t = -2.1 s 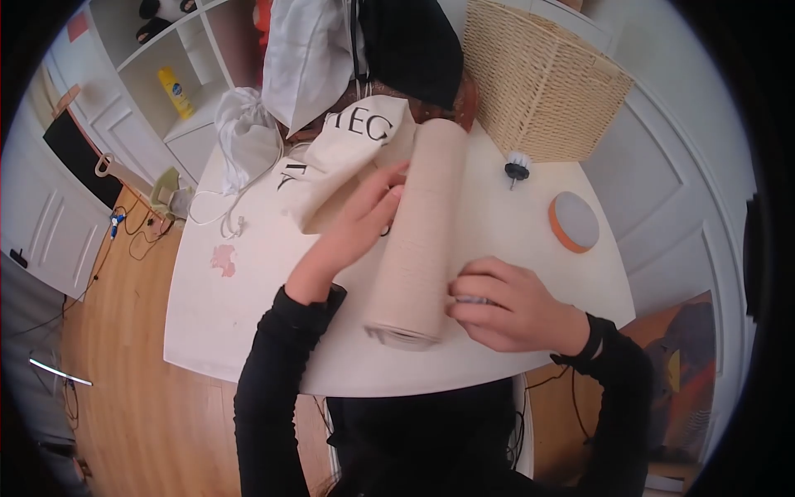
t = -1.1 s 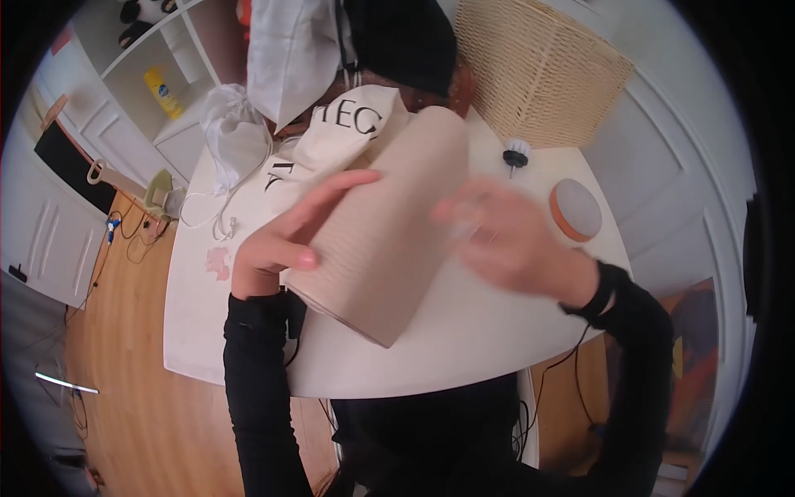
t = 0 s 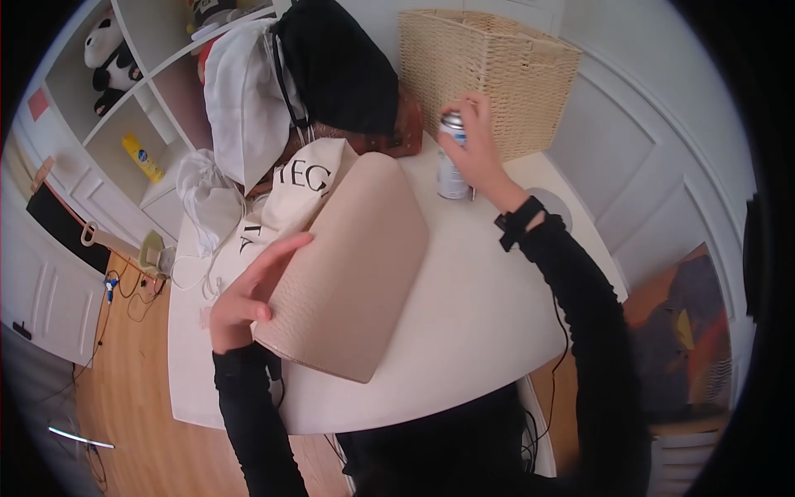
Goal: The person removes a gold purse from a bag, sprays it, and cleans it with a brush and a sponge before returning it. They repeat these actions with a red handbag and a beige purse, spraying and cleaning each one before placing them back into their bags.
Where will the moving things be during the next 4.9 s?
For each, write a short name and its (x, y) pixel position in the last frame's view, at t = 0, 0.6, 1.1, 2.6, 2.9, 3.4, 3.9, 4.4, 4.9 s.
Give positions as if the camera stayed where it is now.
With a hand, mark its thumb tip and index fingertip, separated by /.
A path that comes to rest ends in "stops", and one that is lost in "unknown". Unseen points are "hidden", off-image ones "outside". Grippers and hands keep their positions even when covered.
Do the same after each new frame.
blue and white spray can: (453, 158) (434, 142) stops
black brush with white bristles: hidden (469, 172) (487, 187) (450, 262) (455, 256) (462, 269) (461, 252) (466, 243) (442, 282)
left hand: (270, 319)/(308, 239) (289, 350)/(303, 262) (287, 312)/(290, 251) (276, 266)/(267, 226) stops
right hand: (442, 135)/(445, 114) (466, 171)/(459, 145) (484, 196)/(479, 174) (447, 276)/(441, 251) (453, 276)/(447, 247) (462, 285)/(453, 256) (456, 270)/(454, 244) (460, 267)/(458, 233) (444, 287)/(436, 259)

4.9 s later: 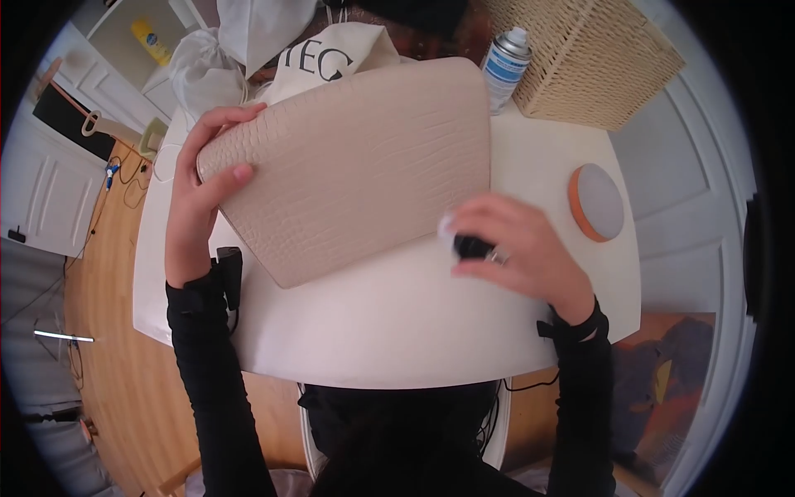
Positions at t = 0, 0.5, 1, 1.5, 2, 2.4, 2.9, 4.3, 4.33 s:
beige leather purse: (356, 169) (359, 158) (363, 163) (350, 162) (349, 147) (374, 150) (340, 169) (376, 198) (379, 208)
black brush with white bristles: (470, 242) (458, 190) (486, 94) (339, 243) (403, 174) (453, 123) (505, 75) (538, 87) (542, 103)
left hand: (248, 170)/(251, 114) (259, 182)/(255, 127) (256, 188)/(257, 129) (256, 183)/(258, 123) (151, 125)/(255, 111) (138, 141)/(207, 105) (260, 178)/(255, 100) (267, 273)/(249, 153) (261, 276)/(248, 155)
right hand: (470, 249)/(472, 210) (429, 204)/(438, 194) (449, 125)/(453, 114) (330, 286)/(337, 270) (218, 226)/(224, 207) (158, 157)/(185, 138) (496, 34)/(503, 58) (516, 46)/(517, 82) (521, 63)/(518, 98)

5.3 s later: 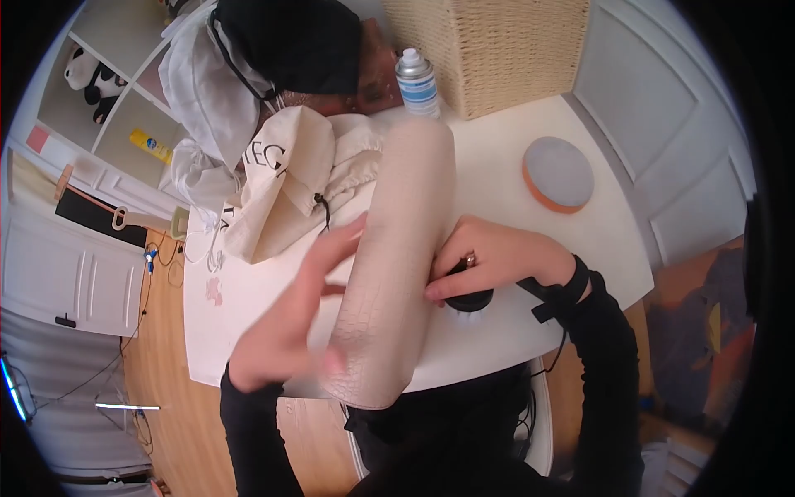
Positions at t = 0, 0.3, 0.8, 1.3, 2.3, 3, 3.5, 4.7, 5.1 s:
beige leather purse: (397, 263) (369, 256) (341, 215) (334, 205) (316, 217) (319, 219) (324, 200) (329, 195) (335, 187)
black brush with white bristles: (468, 297) (436, 298) (300, 284) (286, 255) (347, 238) (383, 185) (410, 222) (426, 231) (359, 272)
left hand: (358, 368)/(366, 229) (319, 364)/(341, 286) (241, 238)/(279, 221) (234, 217)/(275, 206) (235, 248)/(269, 191) (248, 236)/(268, 186) (275, 232)/(256, 179) (274, 226)/(252, 173) (273, 223)/(253, 171)
right hand: (433, 298)/(440, 299) (398, 305)/(401, 297) (273, 325)/(261, 287) (277, 299)/(248, 282) (323, 282)/(312, 262) (349, 225)/(339, 187) (384, 242)/(377, 207) (402, 255)/(400, 228) (353, 296)/(342, 278)

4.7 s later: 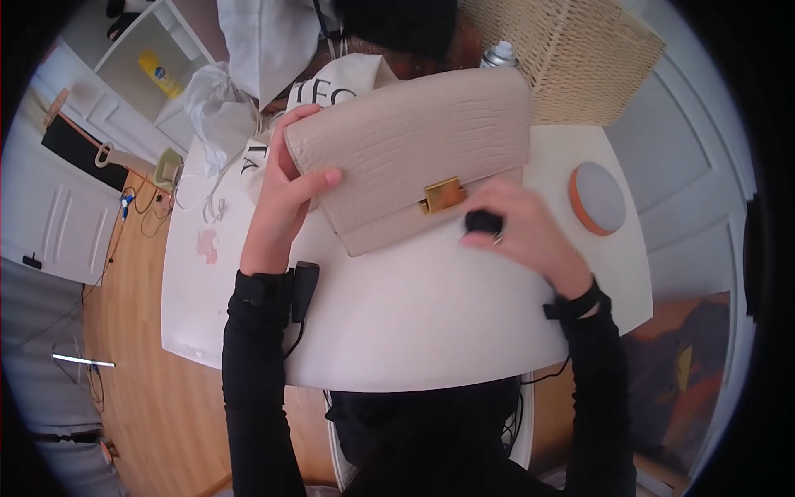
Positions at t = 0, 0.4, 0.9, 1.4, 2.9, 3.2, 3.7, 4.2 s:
beige leather purse: (414, 158) (420, 151) (422, 150) (424, 152) hidden (414, 156) (409, 161) (397, 163)
black brush with white bristles: (483, 222) (412, 253) (557, 145) (529, 124) stops
round orange and gray sponge: (596, 198) (596, 198) (596, 198) (599, 195) (499, 212) (484, 206) (520, 114) (436, 139)
right hand: (468, 243)/(473, 214) (403, 279)/(399, 256) (541, 154)/(546, 128) (578, 211)/(596, 168) (502, 254)/(484, 199) (486, 241)/(470, 183) (495, 151)/(535, 75) (431, 197)/(435, 114)

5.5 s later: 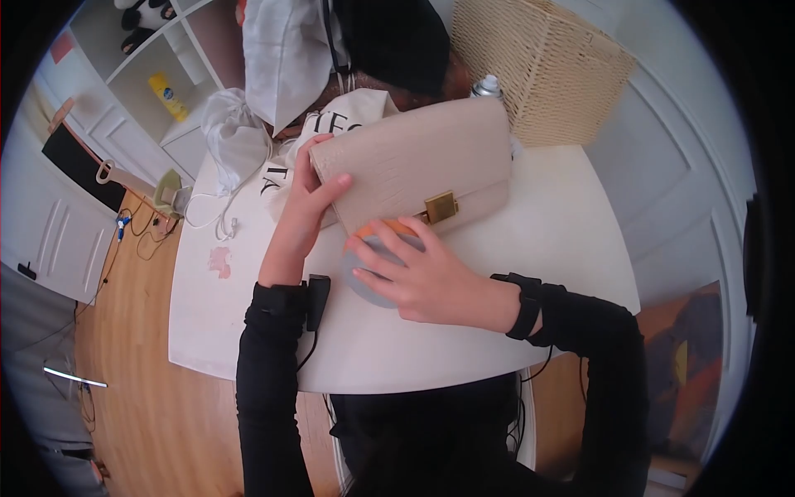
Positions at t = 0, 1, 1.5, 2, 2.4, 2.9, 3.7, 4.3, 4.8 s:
beige leather purse: (416, 168) (437, 192) (432, 255) (482, 263) (441, 238) (451, 237) (438, 197) (423, 167) (420, 181)
round orange and gray sponge: (383, 261) (544, 203) (555, 248) (417, 215) (420, 163) (517, 269) (428, 308) (368, 253) (357, 244)
left hand: (346, 170)/(334, 139) (367, 238)/(349, 154) (336, 259)/(351, 169) (343, 234)/(360, 160) (341, 239)/(365, 174) (406, 202)/(381, 152) (368, 243)/(379, 165) (273, 152)/(345, 144) (269, 154)/(354, 152)
right hand: (401, 297)/(366, 269) (544, 174)/(521, 178) (593, 256)/(528, 218) (450, 267)/(382, 192) (416, 159)/(388, 161) (526, 296)/(503, 234) (455, 348)/(408, 291) (390, 303)/(346, 257) (365, 272)/(350, 247)

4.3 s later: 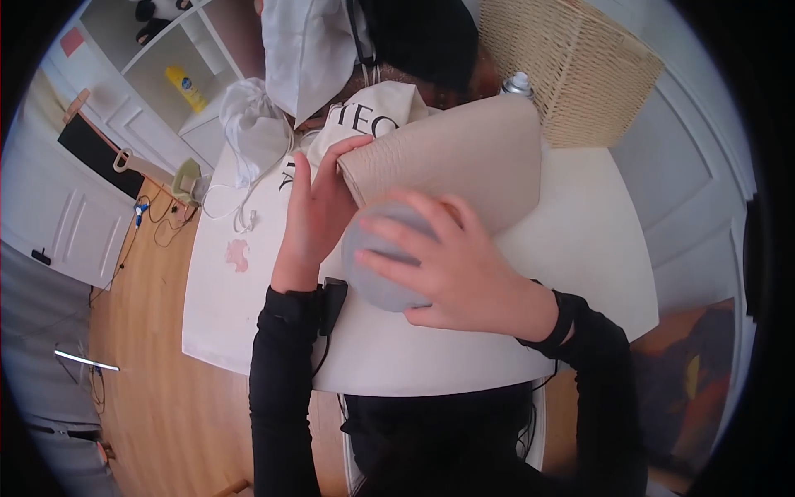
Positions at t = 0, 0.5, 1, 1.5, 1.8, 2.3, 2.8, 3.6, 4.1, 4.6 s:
beige leather purse: (453, 168) (451, 184) (444, 177) (446, 178) (442, 171) (443, 171) (450, 174) (451, 186) (516, 128) (505, 92)
round orange and gray sponge: (391, 255) (379, 245) (408, 285) (483, 251) (437, 193) (437, 250) (559, 172) (562, 193) (563, 208) (563, 208)
cream dust bag with black lettering: (364, 125) (364, 125) (364, 125) (364, 125) (364, 125) (364, 125) (364, 125) (364, 125) (334, 187) (332, 199)
left hand: (293, 147)/(370, 140) (289, 149)/(380, 149) (385, 212)/(373, 142) (378, 201)/(364, 141) (370, 189)/(358, 137) (369, 190)/(356, 140) (376, 202)/(363, 143) (331, 184)/(330, 163) (260, 175)/(257, 159) (345, 300)/(379, 289)
right hand: (413, 310)/(370, 262) (388, 276)/(373, 249) (427, 319)/(396, 303) (497, 299)/(473, 261) (442, 241)/(411, 180) (459, 294)/(410, 262) (548, 200)/(561, 146) (506, 197)/(502, 132) (583, 176)/(620, 102) (574, 163)/(621, 93)

